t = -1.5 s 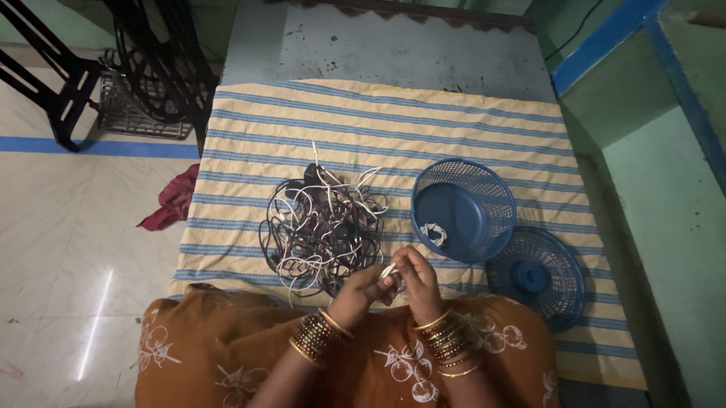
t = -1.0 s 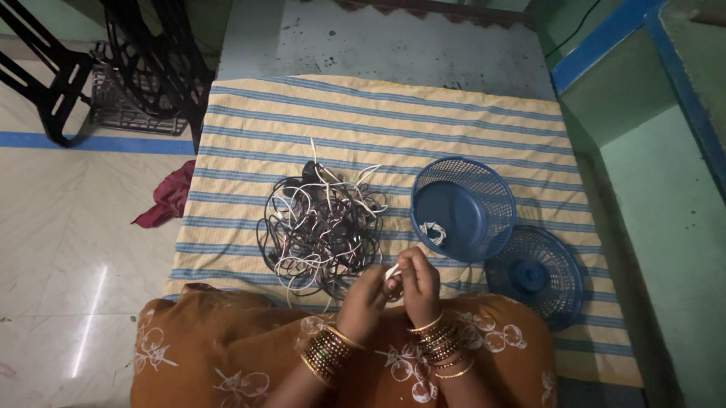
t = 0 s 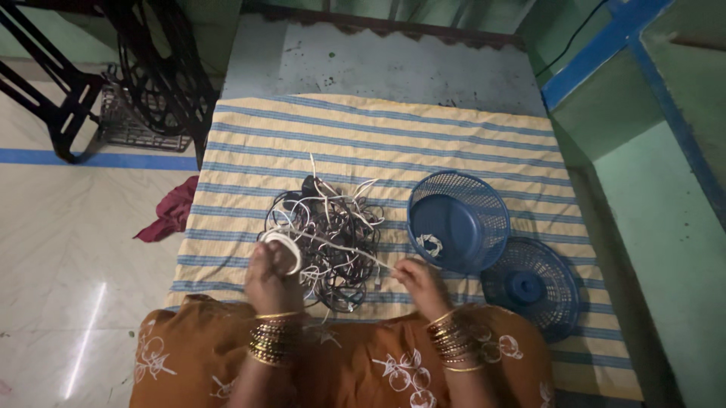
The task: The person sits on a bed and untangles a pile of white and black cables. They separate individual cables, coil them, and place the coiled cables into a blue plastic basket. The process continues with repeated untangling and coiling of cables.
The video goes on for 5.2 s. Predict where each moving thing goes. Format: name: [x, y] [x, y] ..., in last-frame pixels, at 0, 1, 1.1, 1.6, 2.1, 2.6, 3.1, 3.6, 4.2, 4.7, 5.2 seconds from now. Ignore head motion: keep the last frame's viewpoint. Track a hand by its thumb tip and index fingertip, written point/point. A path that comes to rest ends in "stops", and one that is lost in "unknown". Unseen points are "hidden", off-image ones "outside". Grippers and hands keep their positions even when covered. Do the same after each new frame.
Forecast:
white cable: [286, 249] [378, 277] [380, 279] [378, 273] [364, 264] [361, 261] [363, 266] [379, 275] [391, 280] [320, 253] [288, 249]
left hand: [260, 246]/[274, 247] [367, 271]/[379, 276] [372, 272]/[378, 281] [368, 269]/[368, 280] [356, 260]/[357, 265] [346, 253]/[347, 257] [351, 259]/[352, 261] [370, 281]/[367, 278] [383, 283]/[379, 274] [300, 242]/[308, 242] [266, 243]/[276, 237]
right hand: [393, 272]/[395, 276] [398, 269]/[390, 268] [400, 270]/[391, 269] [393, 273]/[371, 276] [383, 280]/[376, 281] [531, 254]/[522, 260] [392, 272]/[396, 250] [404, 268]/[403, 271] [412, 263]/[417, 267] [426, 260]/[422, 260] [401, 276]/[402, 273]

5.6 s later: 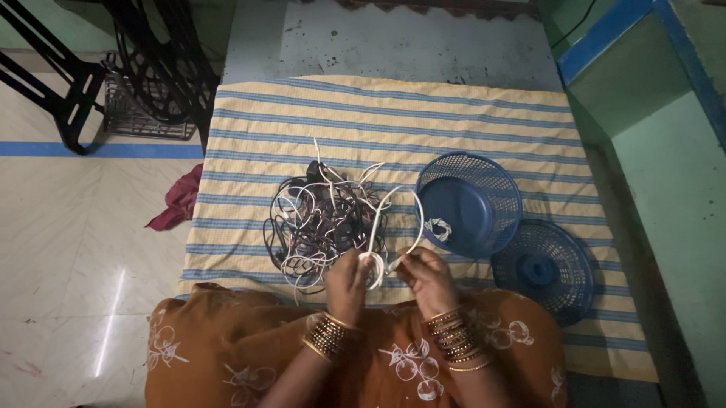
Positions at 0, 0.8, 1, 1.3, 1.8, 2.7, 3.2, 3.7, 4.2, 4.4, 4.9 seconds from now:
white cable: [374, 264] [387, 270] [388, 269] [379, 264] [367, 260] [383, 270] [391, 282] [366, 251] [386, 265] stops
left hand: [367, 257]/[365, 267] [384, 266]/[370, 275] [385, 267]/[370, 274] [378, 265]/[366, 270] [366, 255]/[357, 265] [370, 271]/[372, 263] [375, 288]/[382, 284] [351, 242]/[348, 241] [378, 255]/[370, 254] [382, 257]/[371, 254] [375, 264]/[374, 254]
right hand: [407, 260]/[404, 256] [396, 264]/[384, 263] [401, 258]/[386, 263] [395, 273]/[376, 269] [386, 275]/[379, 278] [527, 242]/[516, 250] [535, 233]/[524, 241] [413, 249]/[408, 244] [403, 261]/[392, 255] [404, 257]/[385, 258] [387, 286]/[377, 270]

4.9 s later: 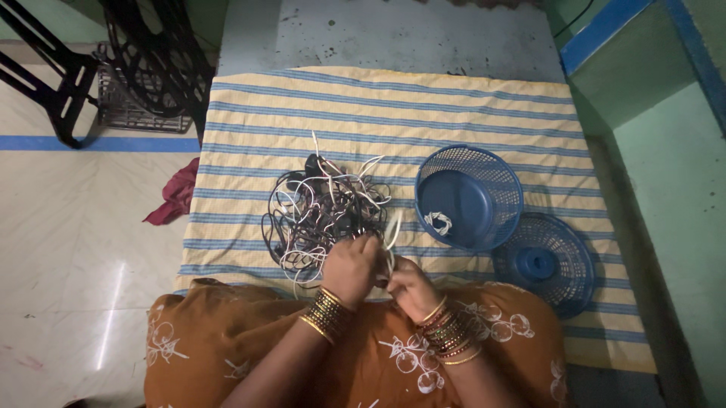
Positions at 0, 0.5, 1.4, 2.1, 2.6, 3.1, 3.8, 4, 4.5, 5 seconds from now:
white cable: [388, 255] [380, 245] [348, 232] [380, 248] [392, 263] [391, 264] [365, 241] [392, 260] [394, 265] [382, 252]
left hand: [376, 257]/[374, 246] [375, 244]/[367, 243] [338, 222]/[332, 226] [372, 243]/[370, 227] [388, 260]/[385, 249] [379, 260]/[380, 256] [354, 235]/[349, 236] [378, 252]/[375, 250] [384, 258]/[380, 253] [374, 256]/[368, 249]
right hand: [388, 278]/[378, 263] [388, 259]/[381, 252] [429, 262]/[424, 261] [416, 246]/[411, 253] [420, 241]/[416, 240] [412, 243]/[412, 244] [410, 248]/[408, 244] [412, 247]/[408, 243] [411, 253]/[391, 259] [383, 270]/[378, 255]

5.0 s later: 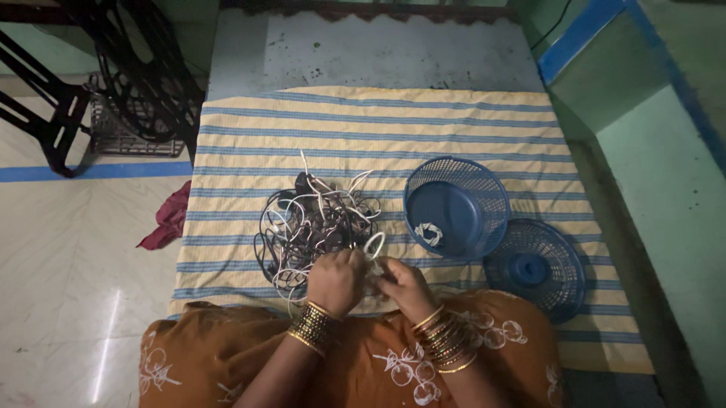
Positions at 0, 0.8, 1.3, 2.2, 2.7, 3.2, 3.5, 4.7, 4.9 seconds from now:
white cable: [373, 262] [379, 264] [396, 291] [374, 262] [380, 264] [377, 264] [367, 259] [375, 272] [383, 277]
left hand: [366, 266]/[359, 260] [361, 258]/[365, 248] [383, 296]/[382, 282] [368, 256]/[360, 257] [368, 260]/[365, 248] [371, 260]/[364, 248] [364, 255]/[353, 247] [358, 275]/[363, 255] [374, 280]/[372, 266]
right hand: [376, 280]/[370, 265] [448, 237]/[445, 232] [447, 232]/[447, 228] [413, 248]/[409, 248] [398, 266]/[390, 262] [370, 284]/[366, 275] [377, 278]/[369, 268] [411, 248]/[409, 248] [404, 251]/[404, 251]

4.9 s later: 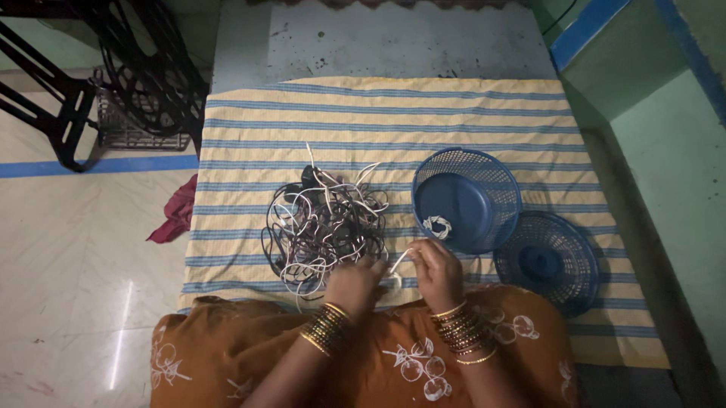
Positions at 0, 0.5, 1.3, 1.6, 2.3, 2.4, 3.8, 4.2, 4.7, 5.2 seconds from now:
white cable: [392, 277] [379, 264] [386, 265] [385, 264] [384, 261] [381, 256] [390, 284] [386, 281] [477, 221] [464, 234]
left hand: [383, 280]/[381, 266] [371, 250]/[367, 252] [385, 257]/[372, 262] [379, 255]/[369, 257] [377, 252]/[365, 253] [375, 255]/[370, 242] [385, 276]/[383, 266] [386, 271]/[379, 266] [370, 253]/[368, 251] [371, 251]/[367, 249]
right hand: [414, 251]/[414, 251] [405, 255]/[409, 248] [407, 256]/[401, 253] [405, 265]/[392, 261] [380, 278]/[374, 266] [384, 271]/[379, 256] [404, 269]/[397, 267] [396, 278]/[393, 267] [485, 210]/[483, 205] [472, 228]/[472, 226]

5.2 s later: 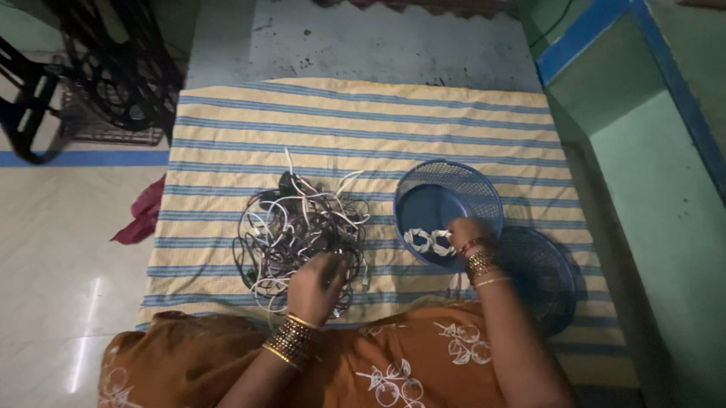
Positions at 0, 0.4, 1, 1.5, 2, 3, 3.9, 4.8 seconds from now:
loose white cable: hidden hidden hidden hidden hidden [333, 210] [350, 243] [335, 271]
left hand: [346, 263]/[342, 260] [345, 265]/[346, 260] [343, 262]/[341, 259] [343, 260]/[340, 259] [279, 236]/[299, 241] [345, 281]/[327, 268] [319, 264]/[295, 236] [289, 255]/[297, 241]
right hand: [450, 237]/[450, 234] [448, 242]/[445, 234] [457, 225]/[454, 221] [444, 238]/[442, 232] [446, 215]/[447, 211] [343, 258]/[356, 221] [391, 264]/[376, 261] [322, 325]/[311, 316]

